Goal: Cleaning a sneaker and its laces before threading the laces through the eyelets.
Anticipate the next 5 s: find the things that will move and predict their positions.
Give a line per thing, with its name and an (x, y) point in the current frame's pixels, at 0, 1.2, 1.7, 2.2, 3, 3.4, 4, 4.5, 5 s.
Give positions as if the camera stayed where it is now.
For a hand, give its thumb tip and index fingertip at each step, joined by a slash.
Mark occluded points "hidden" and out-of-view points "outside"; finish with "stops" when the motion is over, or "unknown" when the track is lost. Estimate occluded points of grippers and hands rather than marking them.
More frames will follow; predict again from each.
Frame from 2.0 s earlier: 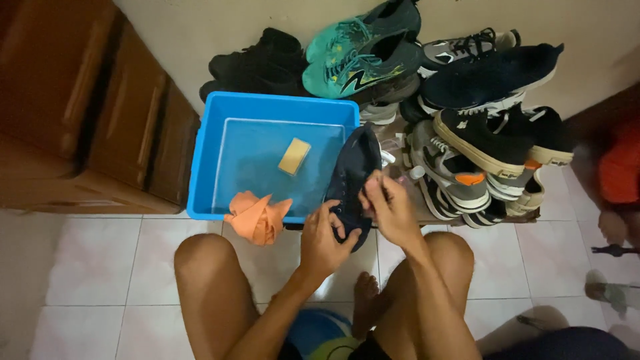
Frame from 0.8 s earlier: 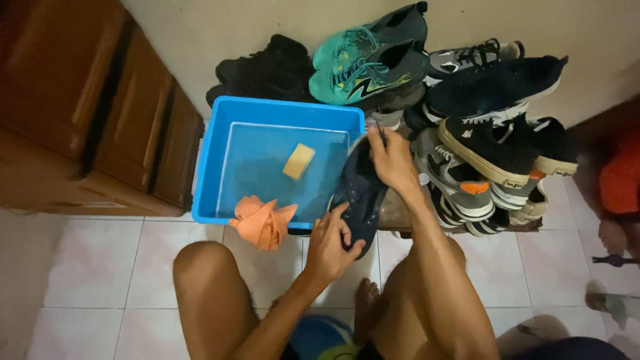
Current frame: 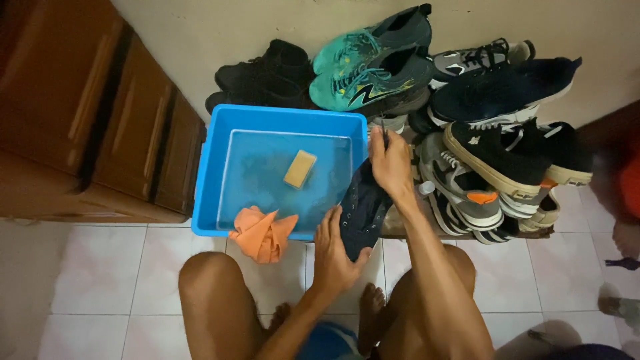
black shoelace: (384, 138) (394, 211) (387, 213) (381, 212) (361, 277) (334, 253) (353, 228) (354, 247) (340, 239)
left hand: (369, 249)/(340, 205) (375, 234)/(365, 228) (382, 233)/(368, 231) (348, 222)/(356, 238) (356, 256)/(335, 259) (343, 242)/(332, 258) (295, 216)/(312, 242) (336, 250)/(337, 253) (341, 247)/(339, 245)
right hand: (377, 129)/(372, 153) (411, 193)/(403, 213) (399, 190)/(390, 212) (395, 211)/(404, 217) (392, 288)/(390, 256) (345, 291)/(349, 286) (412, 235)/(409, 241) (377, 250)/(377, 253) (352, 245)/(344, 241)

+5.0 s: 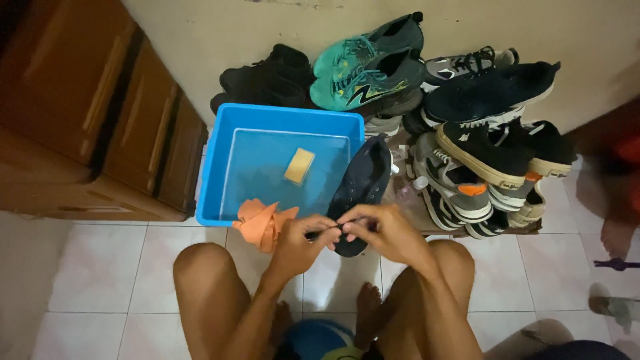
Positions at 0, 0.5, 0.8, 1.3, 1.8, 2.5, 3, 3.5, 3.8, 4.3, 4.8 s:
black shoelace: (338, 226) (341, 216) (341, 212) (345, 213) (348, 212) (353, 212) (354, 212) (404, 193) (356, 209) (402, 193) (355, 211)
left hand: (339, 234)/(337, 233) (338, 220)/(339, 218) (337, 212)/(338, 214) (336, 214)/(338, 217) (343, 215)/(344, 216) (351, 216)/(352, 197) (353, 241)/(353, 199) (353, 240)/(351, 198) (353, 238)/(353, 197) stops
right hand: (350, 231)/(342, 227) (351, 212)/(353, 207) (360, 209)/(363, 205) (355, 218)/(357, 213) (353, 215)/(354, 213) (357, 214)/(358, 214) (356, 211)/(357, 214) (466, 180)/(462, 175) (357, 216)/(361, 209) (439, 176)/(427, 176) (358, 215)/(360, 208)

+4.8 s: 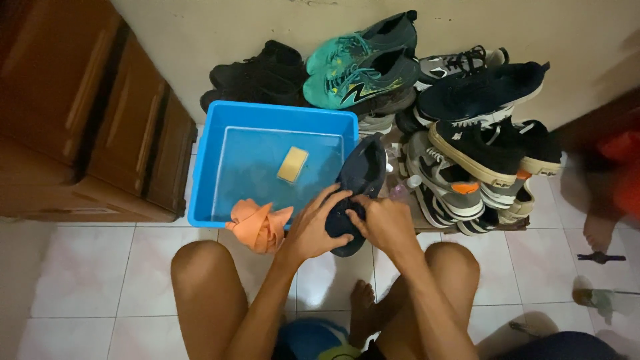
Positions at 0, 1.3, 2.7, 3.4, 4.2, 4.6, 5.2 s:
black shoelace: (351, 208) (324, 264) (365, 242) (381, 236) (392, 225) (375, 237) (368, 245)
left hand: (349, 236)/(351, 192) (350, 233)/(355, 189) (363, 246)/(356, 241) (343, 247)/(328, 256) (341, 253)/(320, 249) (352, 209)/(351, 211) (352, 212)/(357, 209)
right hand: (355, 213)/(357, 205) (368, 279)/(358, 277) (372, 247)/(368, 251) (391, 237)/(390, 242) (414, 207)/(397, 211) (377, 224)/(374, 223) (369, 227)/(369, 227)

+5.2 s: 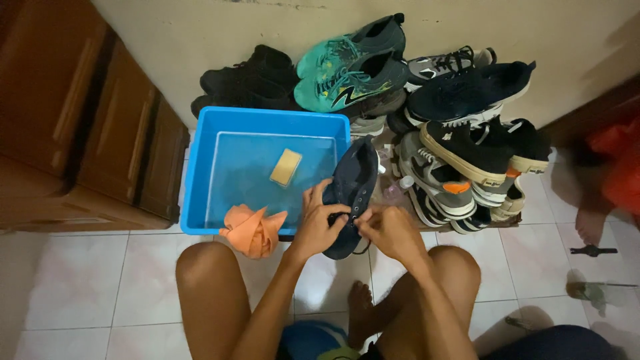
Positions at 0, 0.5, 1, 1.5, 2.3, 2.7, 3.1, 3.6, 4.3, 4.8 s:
black shoelace: (362, 246) (359, 253) (330, 204) (326, 213) (322, 220) (321, 228) (311, 243) (321, 220) (329, 213) (289, 202)
left hand: (345, 214)/(351, 210) (345, 213)/(346, 216) (318, 193)/(323, 196) (321, 220)/(323, 205) (321, 219)/(317, 222) (333, 231)/(325, 227) (326, 219)/(324, 219) (330, 219)/(321, 221) (340, 205)/(329, 218) (261, 179)/(263, 193)
right hand: (362, 229)/(362, 228) (352, 233)/(347, 207) (349, 232)/(353, 213) (350, 236)/(346, 204) (362, 239)/(358, 194) (358, 234)/(365, 197) (359, 223)/(373, 199) (348, 240)/(357, 207) (379, 226)/(357, 198) (363, 231)/(347, 208)

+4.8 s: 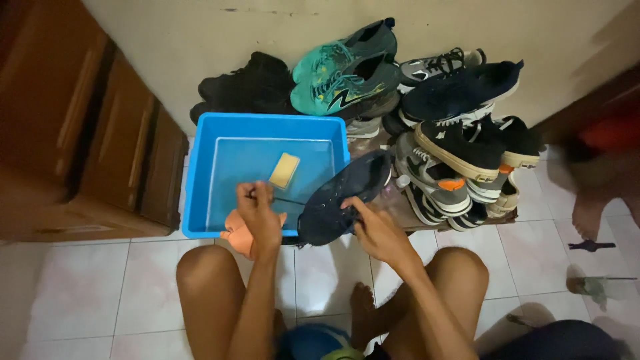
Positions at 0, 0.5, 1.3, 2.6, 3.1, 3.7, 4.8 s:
black shoelace: (285, 201) (302, 221) (280, 195) (319, 244) (322, 261) (318, 251) (317, 248)
left hand: (258, 180)/(260, 193) (313, 233)/(290, 206) (242, 187)/(250, 188) (321, 216)/(340, 210) (320, 225)/(341, 217) (308, 220)/(324, 200) (326, 235)/(325, 222)
right hand: (359, 229)/(342, 207) (361, 225)/(342, 205) (346, 239)/(345, 211) (340, 224)/(335, 206) (331, 226)/(335, 229) (326, 246)/(328, 246) (330, 225)/(331, 224)

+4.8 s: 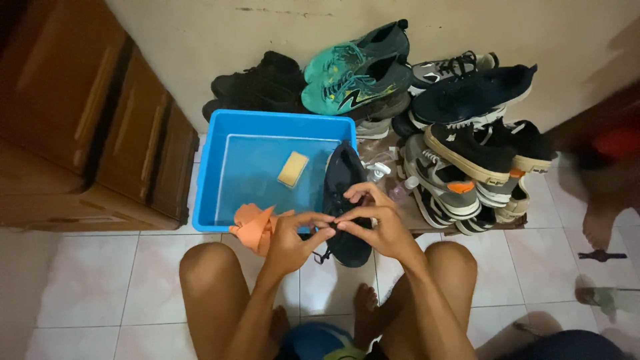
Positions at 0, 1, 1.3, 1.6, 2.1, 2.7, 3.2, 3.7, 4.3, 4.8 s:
black shoelace: (324, 246) (330, 213) (336, 216) (377, 191) (343, 217) (361, 207) (359, 203) (380, 238) (364, 229) (338, 230)
left hand: (333, 233)/(332, 220) (333, 212)/(331, 205) (343, 224)/(339, 205) (342, 235)/(335, 207) (341, 235)/(337, 202) (343, 235)/(340, 202) (344, 240)/(338, 196) (344, 240)/(345, 193) (338, 233)/(338, 197) (340, 220)/(331, 236)
right hand: (337, 223)/(338, 221) (343, 210)/(343, 208) (342, 211)/(347, 213) (401, 179)/(400, 184) (344, 217)/(346, 214) (361, 201)/(377, 185) (358, 202)/(363, 202) (384, 229)/(382, 206) (372, 232)/(376, 226) (358, 240)/(343, 241)

